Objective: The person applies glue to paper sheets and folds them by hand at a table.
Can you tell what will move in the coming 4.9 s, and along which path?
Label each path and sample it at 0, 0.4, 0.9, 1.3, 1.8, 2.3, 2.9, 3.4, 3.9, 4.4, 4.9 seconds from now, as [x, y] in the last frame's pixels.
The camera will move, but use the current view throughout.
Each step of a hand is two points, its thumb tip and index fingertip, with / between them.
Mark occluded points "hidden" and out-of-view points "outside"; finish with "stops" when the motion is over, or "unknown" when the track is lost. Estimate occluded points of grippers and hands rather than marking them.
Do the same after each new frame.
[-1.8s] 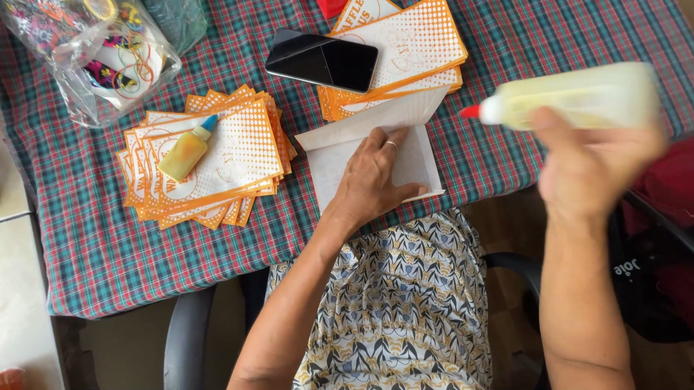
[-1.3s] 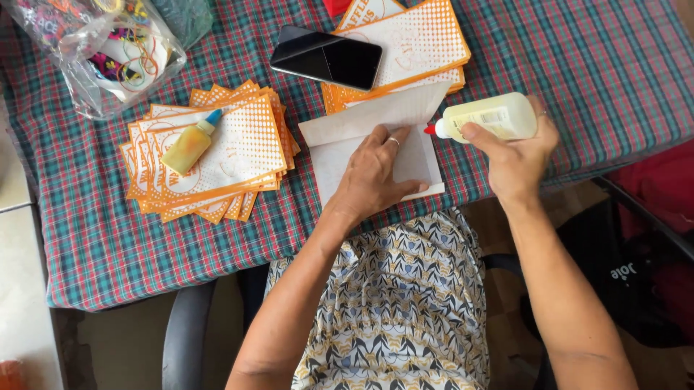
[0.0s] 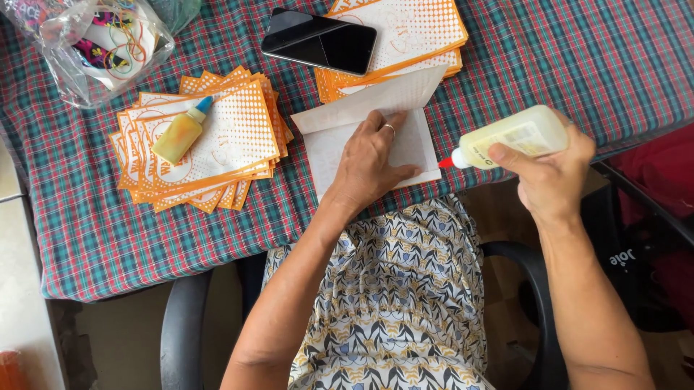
large glue bottle with red tip: [510, 140] [488, 162] [385, 185] [487, 123] [495, 109] stops
orange and white folded paper sheet: [369, 135] [366, 131] [370, 122] [367, 135] [372, 154] [369, 153] [370, 153] [373, 155] [377, 155] [373, 156] [375, 183]
left hand: [416, 170]/[400, 113] [405, 151]/[404, 121] [386, 107]/[398, 143] [405, 159]/[400, 173] [339, 201]/[343, 198] [330, 202]/[338, 194] [339, 214]/[339, 196] [366, 192]/[344, 200] [412, 164]/[364, 120] [406, 202]/[321, 127] [353, 213]/[358, 200]
right hand: [491, 150]/[519, 127] [471, 168]/[499, 151] [375, 193]/[394, 172] [482, 124]/[510, 107] [462, 145]/[463, 144] [427, 179]/[424, 174] [430, 176]/[420, 153] [439, 182]/[413, 112] [438, 183]/[409, 114] [443, 181]/[415, 109] [361, 105]/[345, 84]

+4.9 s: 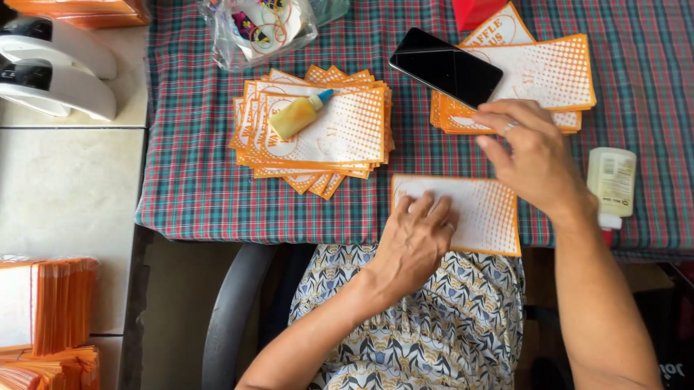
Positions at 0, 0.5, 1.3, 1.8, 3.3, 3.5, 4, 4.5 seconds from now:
large glue bottle with red tip: [612, 186] [612, 186] [612, 186] [612, 186] [612, 186] [609, 183] outside [645, 174]
small glue bottle with blue tip: [297, 116] [293, 122] [337, 121] stops
orange and white folded paper sheet: [455, 214] [233, 76] [307, 129] stops
orange and white folded paper sheet: [523, 78] [523, 78] [523, 78] [541, 106] [482, 179] [474, 178] [471, 149] [473, 163]
left hand: [433, 237]/[443, 226] [205, 145]/[198, 123] [286, 134]/[279, 140] [341, 135]/[341, 138] [506, 201]/[504, 214] [515, 197]/[512, 169] [511, 199]/[511, 155] [513, 204]/[518, 153]
right hand: [479, 140]/[472, 117] [314, 132]/[290, 100] [464, 88]/[457, 60] [544, 141]/[529, 139] [602, 185]/[612, 158] [597, 189]/[629, 158] outside [616, 174]/[663, 162]

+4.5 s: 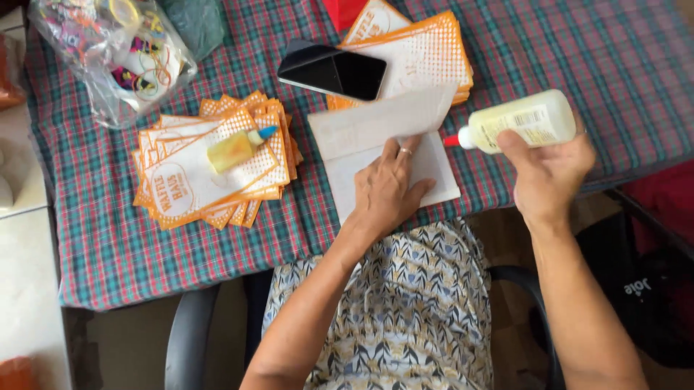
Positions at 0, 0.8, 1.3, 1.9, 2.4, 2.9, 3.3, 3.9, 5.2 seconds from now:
large glue bottle with red tip: [518, 124] [493, 107] [514, 159] [493, 180] [398, 204] [537, 133] [519, 131] stops
orange and white folded paper sheet: [385, 149] [381, 142] [379, 143] [377, 142] [369, 144] [382, 153] [390, 174] [384, 174] [384, 176]
left hand: [429, 179]/[416, 130] [429, 179]/[414, 134] [429, 179]/[413, 133] [413, 162]/[418, 141] [405, 143]/[407, 169] [407, 114]/[355, 73] [399, 202]/[382, 179] [354, 222]/[363, 208] [443, 180]/[406, 133]
right hand: [501, 129]/[536, 107] [480, 115]/[507, 92] [505, 167]/[527, 141] [482, 188]/[503, 173] [395, 212]/[407, 196] [541, 115]/[552, 106] [515, 135]/[516, 132] [446, 195]/[442, 190] [451, 197]/[427, 132]

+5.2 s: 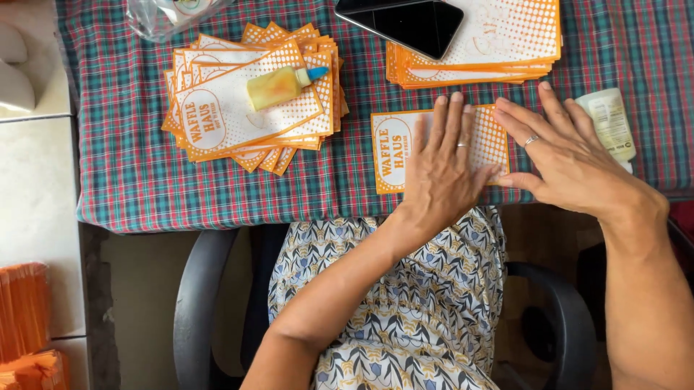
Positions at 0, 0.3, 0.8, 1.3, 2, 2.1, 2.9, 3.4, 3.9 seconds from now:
small glue bottle with blue tip: [279, 87] [279, 87] [279, 87] [169, 42] [247, 70] stops
black smartphone: [399, 22] [399, 22] [399, 22] [399, 22] [399, 22] [399, 22] [395, 9] [382, 22] outside
orange and white folded paper sheet: [439, 149] [439, 148] [431, 157] [325, 29] [270, 91] stops
orange and white folded paper sheet: [488, 32] [488, 32] [488, 32] [488, 32] [471, 31] [483, 45] outside [481, 23] [457, 85]
left hand: [498, 166]/[470, 106] [468, 189]/[396, 108] [388, 156]/[374, 106] [186, 69]/[142, 39] [273, 90]/[264, 63] [281, 85]/[277, 60] [381, 50]/[411, 9] [360, 38]/outside [389, 24]/outside
right hand: [504, 185]/[496, 109] [503, 181]/[497, 107] [435, 223]/[428, 164] [372, 92]/[347, 72] [488, 85]/[478, 51] [494, 95]/[475, 78] outside [520, 58]/[497, 37] [481, 109]/[476, 103]

